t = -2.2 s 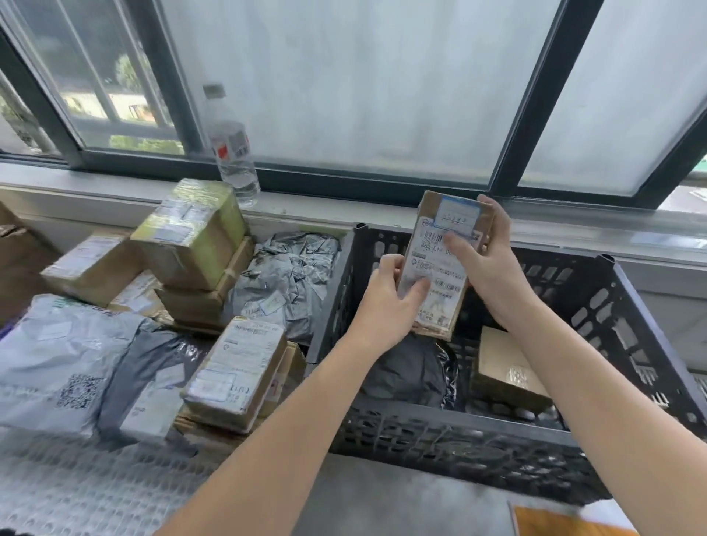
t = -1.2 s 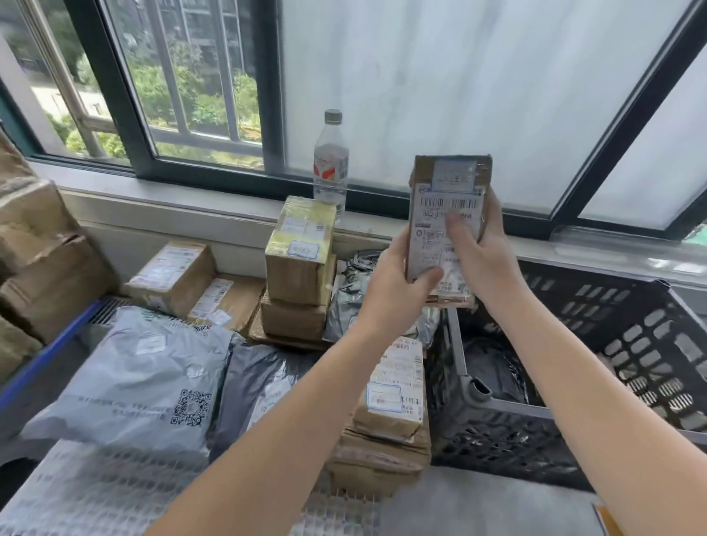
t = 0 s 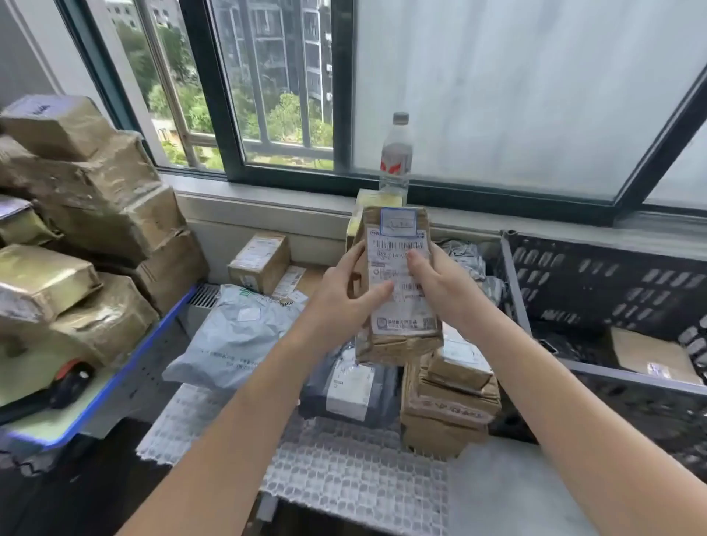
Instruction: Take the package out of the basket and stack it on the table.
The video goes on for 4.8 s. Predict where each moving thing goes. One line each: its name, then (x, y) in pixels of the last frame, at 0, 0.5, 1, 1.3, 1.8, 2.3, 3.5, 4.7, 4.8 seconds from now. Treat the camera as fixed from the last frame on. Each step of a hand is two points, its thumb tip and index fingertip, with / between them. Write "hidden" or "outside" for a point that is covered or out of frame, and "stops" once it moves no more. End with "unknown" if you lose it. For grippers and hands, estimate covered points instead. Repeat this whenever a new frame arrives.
long brown cardboard box with shipping label: (398, 282) (397, 292) (385, 309) (352, 337) (354, 351) (352, 344) (358, 341) stops
small square cardboard box: (652, 357) (652, 357) (652, 357) (652, 357) (652, 357) (652, 357) (652, 357) (647, 329) (650, 321)
left hand: (391, 280)/(370, 237) (364, 282)/(362, 266) (367, 288)/(363, 269) (330, 328)/(330, 313) (314, 342)/(325, 339) (330, 342)/(326, 311) (658, 329)/(642, 268) (635, 344)/(622, 291) (641, 327)/(624, 280)
right hand: (407, 249)/(396, 246) (407, 257)/(402, 261) (395, 269)/(386, 275) (362, 297)/(357, 296) (352, 338)/(384, 320) (348, 343)/(378, 322) (631, 332)/(654, 285) (668, 356)/(636, 301) (665, 336)/(638, 291)

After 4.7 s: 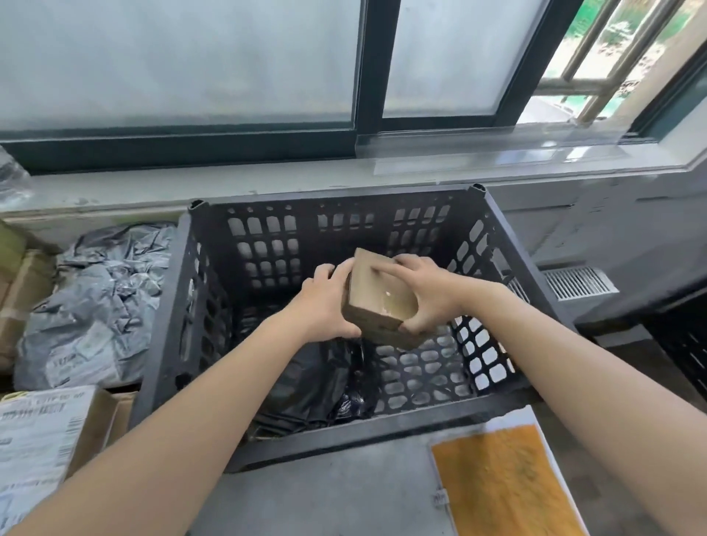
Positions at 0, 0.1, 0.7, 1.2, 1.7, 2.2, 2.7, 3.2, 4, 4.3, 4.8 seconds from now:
small square cardboard box: (383, 298) (374, 297) (340, 314) (335, 290) (344, 292) (349, 288) (282, 260) (205, 245) outside outside outside
left hand: (362, 330)/(354, 256) (355, 317)/(343, 248) (317, 353)/(307, 267) (319, 304)/(291, 252) (307, 278)/(291, 250) (313, 293)/(291, 254) (228, 262)/(227, 261) (124, 270)/(148, 276) outside outside outside
right hand: (401, 329)/(374, 263) (385, 317)/(363, 258) (356, 285)/(338, 284) (365, 300)/(384, 222) (379, 254)/(384, 229) (378, 244)/(375, 227) (297, 217)/(313, 187) (193, 243)/(237, 184) outside outside outside

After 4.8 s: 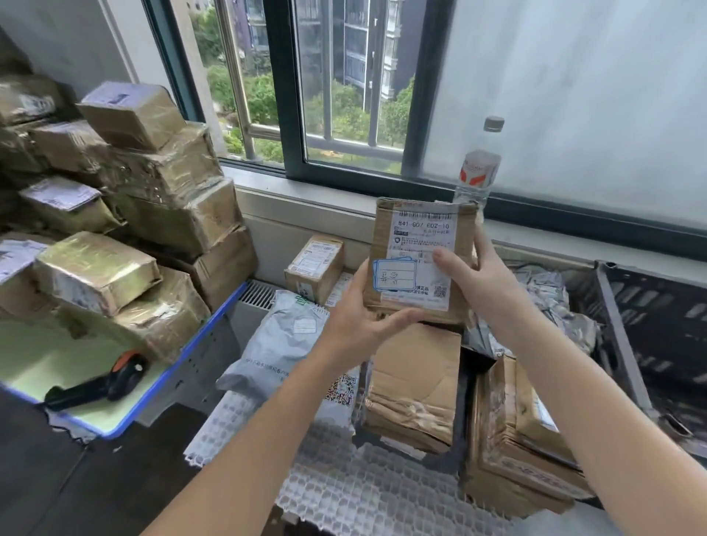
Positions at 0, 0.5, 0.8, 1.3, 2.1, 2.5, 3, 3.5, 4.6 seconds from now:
small square cardboard box: (422, 261) (349, 256) (355, 268) (351, 270) (358, 280) stops
black plastic mailer bag: (701, 428) (701, 428) (701, 428) (701, 428) (701, 428) (701, 428) (701, 428) (701, 428) outside
left hand: (424, 308)/(393, 265) (341, 268)/(322, 245) (331, 283)/(323, 270) (322, 288)/(321, 264) (455, 341)/(442, 274) (661, 426)/(630, 334) outside outside/(698, 352) outside/(686, 353)
right hand: (427, 250)/(449, 216) (359, 254)/(383, 256) (361, 266)/(387, 275) (358, 273)/(387, 268) (473, 323)/(500, 278) (679, 406)/outside outside outside outside

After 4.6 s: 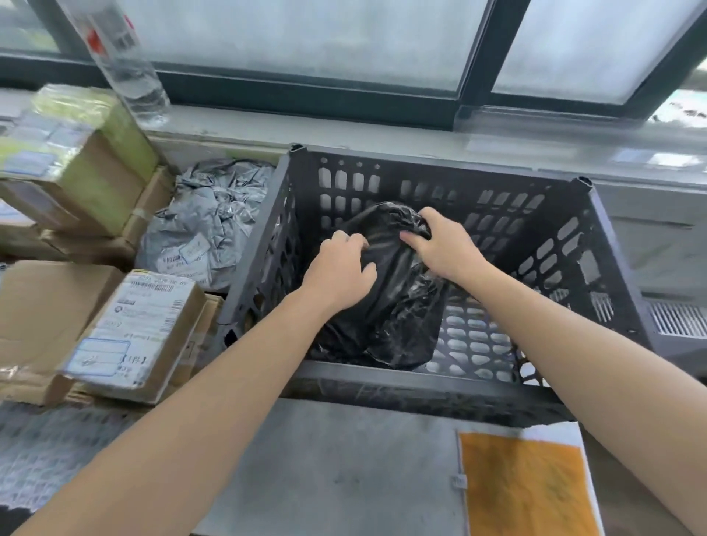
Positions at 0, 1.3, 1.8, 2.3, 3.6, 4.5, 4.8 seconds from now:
black plastic mailer bag: (381, 287) (388, 242) (387, 244) (367, 206) outside outside outside
left hand: (375, 261)/(366, 242) (337, 239)/(339, 226) (333, 235)/(338, 233) (311, 257)/(310, 233) outside outside outside
right hand: (403, 228)/(414, 228) (421, 230)/(462, 206) (423, 233)/(430, 223) (406, 190)/(419, 176) (12, 87)/(76, 49) outside outside

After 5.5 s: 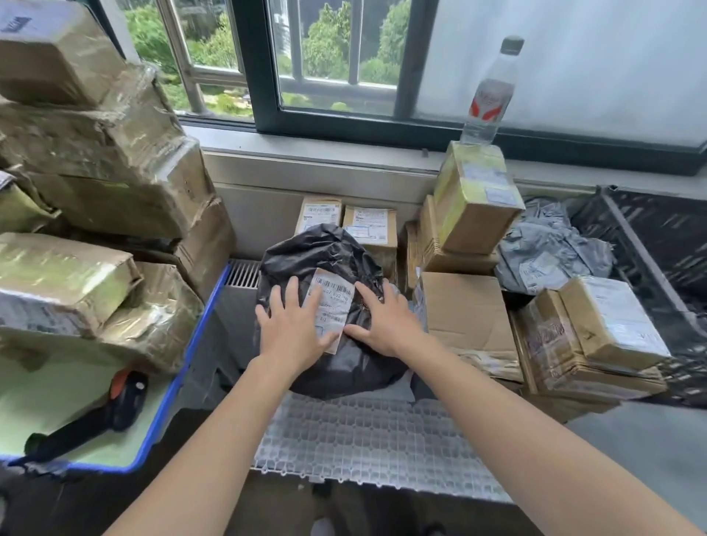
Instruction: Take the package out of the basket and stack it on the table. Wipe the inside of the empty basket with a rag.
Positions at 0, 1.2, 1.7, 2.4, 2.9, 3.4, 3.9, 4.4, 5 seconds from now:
black plastic mailer bag: (328, 309) (312, 293) stops
left hand: (340, 326)/(317, 278) (540, 319)/(511, 252) outside outside outside outside outside outside outside
right hand: (344, 325)/(360, 280) (561, 315)/(588, 259) outside outside outside outside outside outside outside

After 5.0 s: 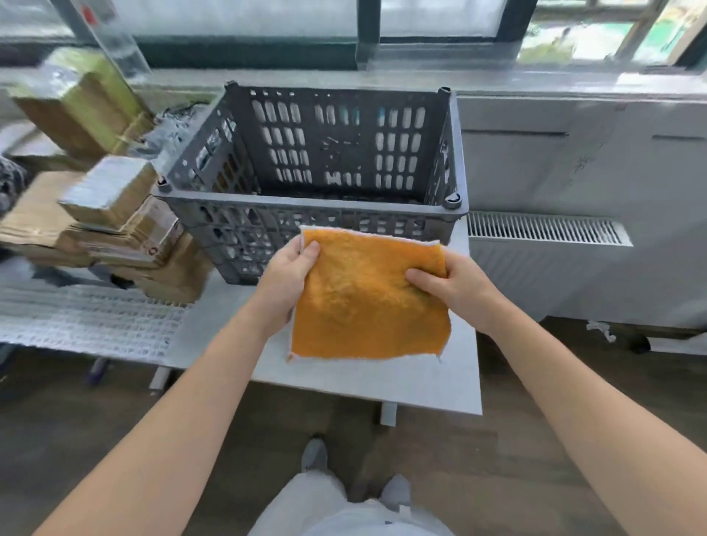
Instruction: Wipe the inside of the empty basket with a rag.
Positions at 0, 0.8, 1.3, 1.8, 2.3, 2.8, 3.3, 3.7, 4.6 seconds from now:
orange rag: (371, 295) (258, 90) (228, 83) (262, 108) (280, 132) (282, 145) (307, 176) (291, 182) (291, 197)
left hand: (314, 240)/(330, 243) (218, 31)/(237, 53) (234, 66)/(261, 78) (257, 91)/(265, 103) (272, 113)/(270, 91) (267, 136)/(274, 116) (225, 105)/(235, 94) (229, 116)/(235, 100) (260, 163)/(265, 121)
right hand: (400, 268)/(402, 256) (282, 50)/(292, 44) (222, 70)/(243, 61) (285, 68)/(281, 73) (303, 117)/(305, 113) (297, 117)/(289, 146) (305, 163)/(311, 174) (283, 190)/(276, 183) (267, 214)/(258, 197)

